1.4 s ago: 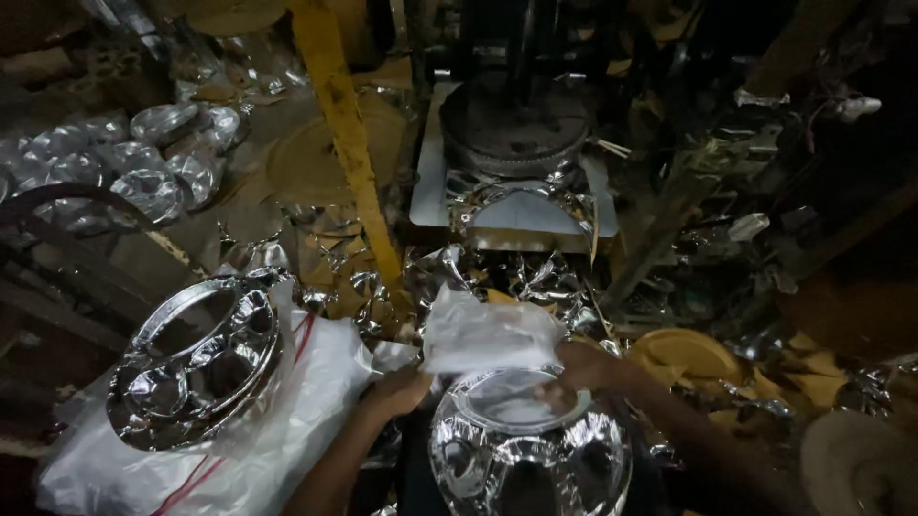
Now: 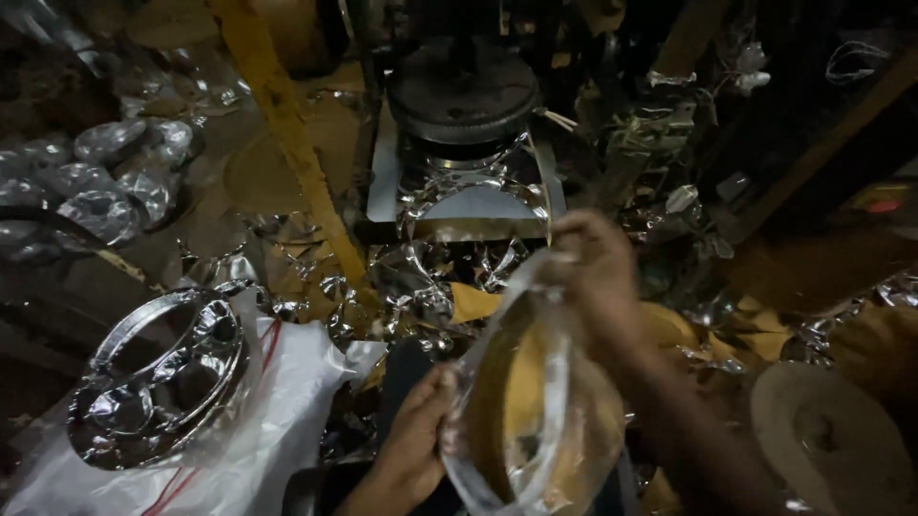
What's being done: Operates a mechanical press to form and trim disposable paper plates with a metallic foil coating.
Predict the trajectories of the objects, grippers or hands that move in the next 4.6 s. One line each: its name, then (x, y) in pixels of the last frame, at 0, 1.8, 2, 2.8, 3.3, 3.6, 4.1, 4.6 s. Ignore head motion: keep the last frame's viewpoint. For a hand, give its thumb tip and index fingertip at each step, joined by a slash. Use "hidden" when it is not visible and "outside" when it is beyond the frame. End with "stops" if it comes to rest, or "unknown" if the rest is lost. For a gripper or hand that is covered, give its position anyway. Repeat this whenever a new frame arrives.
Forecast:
stack of foil paper plates: (542, 416) hidden (487, 396) (422, 409) (443, 350) (436, 427) (443, 414) (460, 423)
clear plastic bag: (531, 387) hidden (448, 396) (413, 385) (439, 336) (436, 423) (451, 414) (460, 432)
foil compartment plate: hidden (146, 339) (132, 400) (112, 423) stops
right hand: (546, 265)/(552, 226) (209, 386)/(172, 374) (264, 451)/(213, 419) (500, 302)/(476, 279) (419, 486)/(395, 471) (470, 361)/(463, 333) (508, 356)/(503, 349) (506, 445)/(512, 405)

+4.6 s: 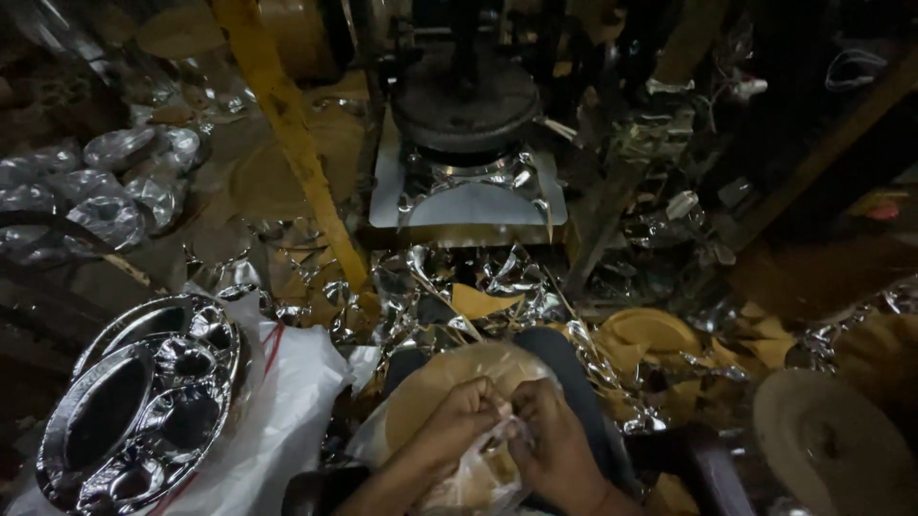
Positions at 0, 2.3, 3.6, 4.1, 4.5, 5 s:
stack of foil paper plates: (466, 419) (450, 419) (477, 468) (467, 458) (481, 459) (479, 448)
clear plastic bag: (466, 427) (444, 420) (477, 468) (474, 457) (488, 458) (486, 448)
left hand: (507, 410)/(501, 410) (497, 497)/(495, 484) (489, 479)/(472, 475) (470, 495)/(472, 477) outside (458, 486)/(451, 477)
right hand: (512, 439)/(517, 400) (455, 422)/(448, 411) (495, 441)/(498, 437) (485, 465)/(478, 450) unknown

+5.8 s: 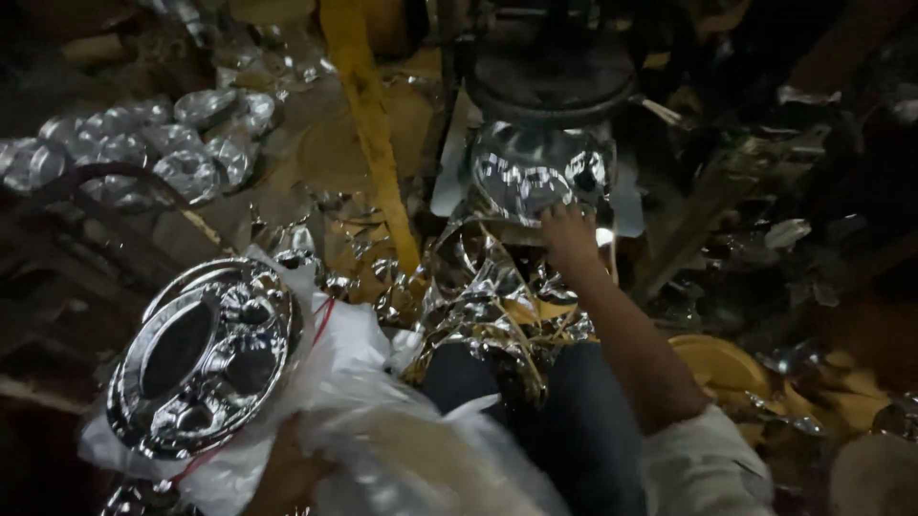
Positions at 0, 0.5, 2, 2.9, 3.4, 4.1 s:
stack of foil paper plates: (423, 466) (60, 103) hidden hidden hidden hidden
clear plastic bag: (423, 459) (60, 103) hidden hidden hidden hidden
foil compartment plate: (198, 365) (198, 365) (189, 345) (500, 462) hidden hidden
foil compartment plate: (539, 172) (526, 344) (540, 378) (531, 427) (519, 435) (547, 421)
left hand: (332, 455)/(322, 412) outside/(60, 173) (166, 390)/(155, 388) (413, 386)/(418, 378) (449, 414)/(463, 406) (479, 402)/(464, 351)
right hand: (558, 259)/(549, 208) (570, 394)/(553, 380) (569, 439)/(567, 417) outside/(513, 504) (576, 415)/(588, 370) (561, 304)/(574, 279)

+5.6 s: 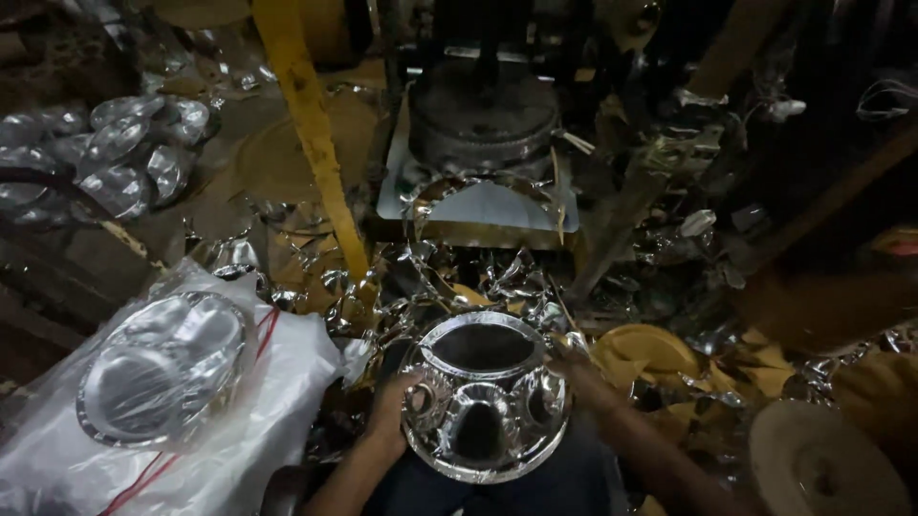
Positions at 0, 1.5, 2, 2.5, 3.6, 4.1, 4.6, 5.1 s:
foil compartment plate: (485, 396) (549, 329) (496, 394) (492, 400) (464, 388) (474, 394) hidden hidden
foil compartment plate: hidden hidden hidden hidden (469, 160) (486, 266) (478, 391) (475, 392)
left hand: (416, 373)/(429, 376) (507, 359)/(502, 330) (425, 363)/(421, 349) (429, 399)/(428, 365) (416, 369)/(410, 332) (419, 358)/(419, 332) (417, 384)/(412, 335) (409, 350)/(402, 338)
right hand: (545, 356)/(543, 354) (625, 334)/(618, 327) (562, 362)/(567, 350) (554, 366)/(572, 344) (474, 211)/(469, 175) (483, 333)/(476, 312) (504, 454)/(502, 420) (537, 386)/(556, 336)

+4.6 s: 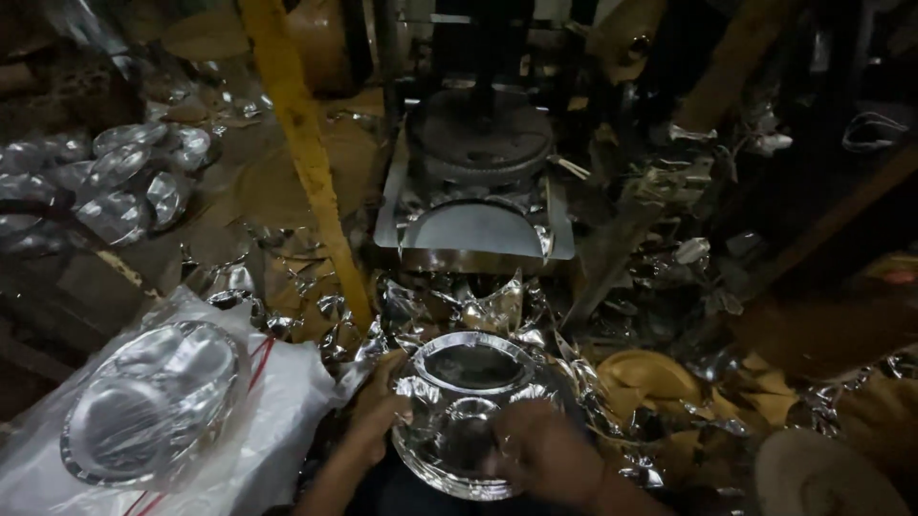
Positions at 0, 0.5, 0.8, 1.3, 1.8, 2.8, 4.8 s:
foil compartment plate: (473, 413) (471, 414) (471, 430) (473, 437) (468, 441) (474, 434) hidden
left hand: (412, 406)/(406, 357) (404, 372)/(396, 359) (400, 363)/(403, 359) (353, 343)/(359, 348) (424, 394)/(411, 374) (418, 411)/(402, 349) (415, 407)/(407, 362)
right hand: (501, 479)/(499, 443) (534, 407)/(552, 355) (537, 425)/(544, 361) (544, 435)/(548, 383) (525, 436)/(552, 389) (528, 432)/(548, 388) (502, 472)/(489, 443)

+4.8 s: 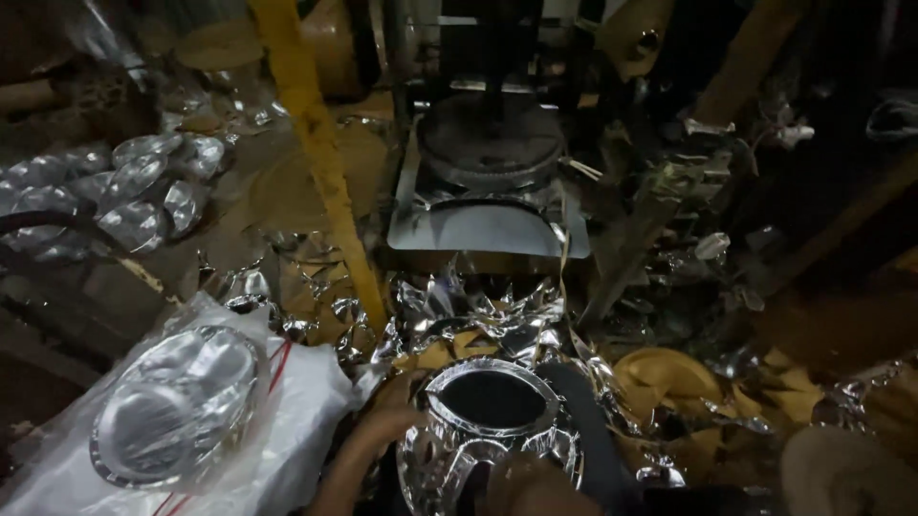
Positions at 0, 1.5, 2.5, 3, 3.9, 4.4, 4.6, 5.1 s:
foil compartment plate: hidden hidden hidden hidden (496, 200) (513, 409) (504, 429) (498, 427)
left hand: (429, 416)/(421, 368) (446, 400)/(418, 364) (445, 401)/(414, 376) (446, 404)/(416, 378) (438, 404)/(418, 380) (418, 370)/(418, 369) (421, 370)/(427, 373) (427, 401)/(427, 375)
right hand: (519, 488)/(505, 456) (548, 430)/(568, 383) (546, 431)/(570, 379) (549, 431)/(568, 376) (507, 255)/(500, 219) (503, 506)/(488, 468) outside/(490, 505) (511, 481)/(497, 449)

